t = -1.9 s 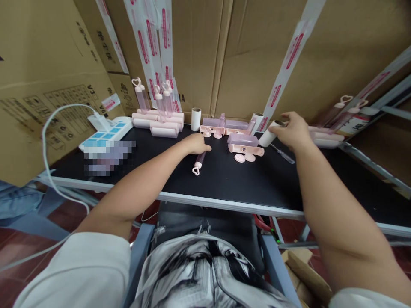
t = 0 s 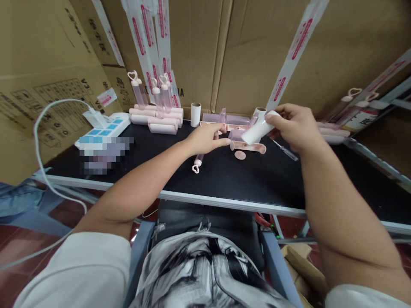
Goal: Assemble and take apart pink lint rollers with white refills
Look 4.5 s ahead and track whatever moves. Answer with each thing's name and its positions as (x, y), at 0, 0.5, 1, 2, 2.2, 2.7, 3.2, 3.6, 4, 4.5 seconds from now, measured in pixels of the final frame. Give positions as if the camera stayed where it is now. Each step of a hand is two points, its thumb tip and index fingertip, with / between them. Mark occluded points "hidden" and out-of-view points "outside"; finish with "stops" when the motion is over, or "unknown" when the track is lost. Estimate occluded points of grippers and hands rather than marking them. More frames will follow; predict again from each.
white refill roll: (258, 130) (243, 123) (218, 123) (216, 121) (216, 120) (216, 121) (216, 120) (220, 121) (224, 122) (230, 138)
pink round end cap: (240, 155) (240, 155) (240, 155) (238, 158) (238, 159) (237, 162) (240, 128) (239, 127) (241, 126) (239, 153)
pink round end cap: (245, 140) (224, 121) hidden hidden hidden hidden hidden hidden hidden hidden
left hand: (228, 141)/(225, 135) (227, 122)/(226, 112) (206, 107)/(205, 115) (202, 105)/(203, 114) (202, 105)/(203, 114) (203, 106)/(203, 114) (203, 105)/(204, 114) (208, 106)/(208, 116) (211, 108)/(212, 118) (226, 115)/(222, 123)
right hand: (261, 119)/(264, 118) (250, 115)/(253, 122) (233, 154)/(243, 154) (236, 162)/(241, 159) (234, 163)/(244, 160) (236, 166)/(243, 164) (235, 133)/(246, 133) (235, 132)/(247, 134) (234, 133)/(245, 132) (235, 159)/(234, 116)

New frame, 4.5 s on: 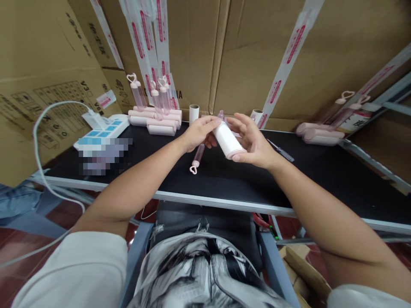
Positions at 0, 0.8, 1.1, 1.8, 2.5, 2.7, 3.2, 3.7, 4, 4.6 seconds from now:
white refill roll: (227, 140) (231, 133) (222, 123) (227, 122) (235, 133) (234, 134) (234, 136) (241, 143) stops
pink round end cap: (236, 155) (236, 141) (228, 132) (231, 135) (238, 151) (236, 152) (232, 154) hidden hidden hidden
pink roller holder frame: (232, 147) (232, 147) (240, 148) (245, 150) (247, 134) (246, 134) (246, 136) (258, 142) (257, 143) (255, 146)
left hand: (223, 117)/(220, 125) (235, 145)/(231, 122) (228, 135)/(218, 115) (228, 141)/(218, 115) (231, 156)/(232, 126) (228, 155)/(234, 125) (230, 156)/(241, 121) (235, 159)/(252, 141) (237, 161)/(253, 147) (238, 162)/(255, 148)
right hand: (232, 160)/(231, 119) (245, 141)/(235, 127) (240, 139)/(242, 139) (229, 134)/(238, 140) (250, 113)/(238, 118) (250, 114)/(240, 117) (252, 115)/(238, 119) (264, 124)/(248, 118) (266, 115)/(250, 121) (262, 112)/(246, 123)

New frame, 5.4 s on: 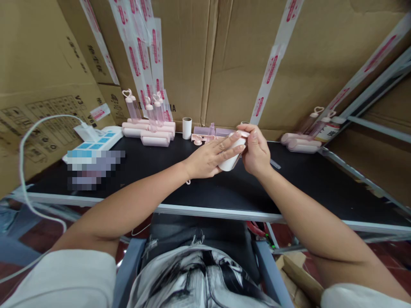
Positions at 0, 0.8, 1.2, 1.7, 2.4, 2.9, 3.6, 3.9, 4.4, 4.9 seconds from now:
white refill roll: (232, 152) (232, 152) (232, 151) (233, 152) (208, 120) (199, 120) (194, 119) (194, 124) (199, 117) (227, 132)
pink roller holder frame: (240, 154) (241, 151) (241, 151) (242, 152) (218, 120) (200, 109) (195, 109) (196, 116) (198, 124) (212, 131)
translucent handle with heart loop: (188, 181) (188, 181) (188, 181) (188, 181) (188, 181) (188, 181) (219, 146) (226, 133) (225, 135) (214, 146)
left hand: (223, 162)/(242, 148) (224, 161)/(239, 141) (224, 161)/(241, 142) (225, 162)/(243, 143) (217, 146)/(203, 104) (180, 107)/(209, 115) (170, 104)/(201, 112) (178, 109)/(198, 108) (189, 117)/(203, 114) (204, 127)/(208, 124)
right hand: (253, 131)/(238, 131) (253, 131)/(240, 131) (253, 132)/(240, 131) (253, 132)/(238, 133) (240, 130)/(237, 130) (194, 175)/(187, 158) (230, 149)/(225, 146) (243, 133)/(238, 141) (239, 132)/(236, 143) (226, 142)/(221, 150)

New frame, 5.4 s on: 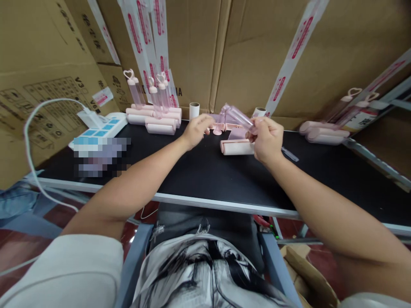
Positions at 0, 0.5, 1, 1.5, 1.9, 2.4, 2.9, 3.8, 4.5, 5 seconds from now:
white refill roll: (238, 149) (240, 154) (207, 92) (207, 95) (207, 97) (208, 96) (211, 96) (214, 93) (227, 125) (227, 130)
pink roller holder frame: (235, 142) (228, 126) (216, 100) (217, 102) (216, 104) (218, 103) (222, 105) (213, 107) (216, 130) (218, 135)
translucent handle with heart loop: (240, 117) (252, 108) (236, 122) (236, 120) (235, 121) (234, 121) (237, 122) (211, 141) (191, 144) (193, 148)
translucent purple roller cover: (238, 134) (238, 134) (238, 134) (238, 134) (238, 134) (238, 134) (238, 134) (238, 134) (246, 138) (244, 122)
left hand: (215, 119)/(214, 124) (235, 163)/(239, 147) (211, 97)/(211, 107) (211, 100)/(210, 110) (215, 106)/(207, 107) (218, 105)/(207, 106) (220, 108)/(210, 105) (225, 102)/(224, 112) (224, 132)/(212, 142) (229, 134)/(213, 145)
right hand: (254, 116)/(247, 128) (269, 106)/(257, 119) (242, 129)/(241, 128) (240, 129)/(240, 123) (238, 131)/(237, 121) (238, 132)/(236, 119) (238, 132)/(235, 119) (215, 146)/(213, 130) (238, 138)/(240, 125) (241, 124)/(240, 115)

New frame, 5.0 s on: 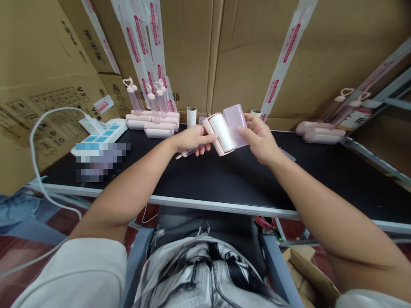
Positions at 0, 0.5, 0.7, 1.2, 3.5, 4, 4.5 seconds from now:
white refill roll: (222, 133) (225, 136) (225, 138) (236, 128) hidden hidden hidden
pink roller holder frame: (214, 138) (215, 142) (216, 143) (225, 134) (130, 123) (136, 125) (142, 127)
translucent handle with heart loop: (190, 151) (190, 153) (190, 155) (201, 143) (117, 103) (123, 103) (128, 104)
translucent purple roller cover: (236, 126) (228, 135) (226, 138) (238, 128) (130, 129) (135, 131) (139, 133)
assembled pink lint roller: (159, 130) (159, 130) (159, 130) (159, 130) (159, 130) (149, 140) (157, 130)
left hand: (225, 137)/(211, 147) (227, 141)/(213, 149) (227, 149)/(215, 150) (223, 122)/(218, 135) (131, 117)/(127, 118) unknown
right hand: (236, 127)/(236, 118) (227, 138)/(226, 123) (224, 142)/(222, 125) (236, 130)/(228, 134) (173, 143)/(175, 135) (162, 149)/(161, 132) (169, 139)/(170, 127)

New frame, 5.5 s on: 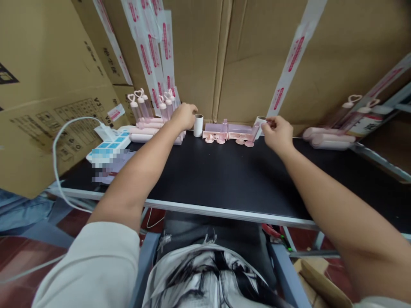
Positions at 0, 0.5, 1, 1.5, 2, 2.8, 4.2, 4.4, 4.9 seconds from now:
white refill roll: (259, 127) (259, 127) (266, 130) (237, 144) (223, 148) (223, 152) stops
translucent handle tube: (254, 132) (254, 132) (254, 132) (256, 130) (258, 129) (265, 135) (229, 127) (225, 126) (227, 132)
pink heart-loop cap: (241, 137) (241, 137) (241, 137) (241, 137) (241, 137) (241, 137) (242, 138) (243, 137) (245, 129)
left hand: (194, 118)/(197, 113) (201, 117)/(198, 110) (214, 132)/(214, 128) (239, 157)/(246, 134) (234, 149)/(227, 141) (230, 154)/(227, 143) (236, 137)/(236, 116) (231, 136)/(231, 117) (228, 142)/(227, 128)
right hand: (263, 125)/(263, 122) (271, 128)/(267, 116) (273, 124)/(274, 123) (246, 123)/(247, 133) (252, 132)/(256, 128) (263, 134)/(267, 135) (245, 137)/(240, 137) (241, 140)/(240, 136) (245, 129)/(245, 131)

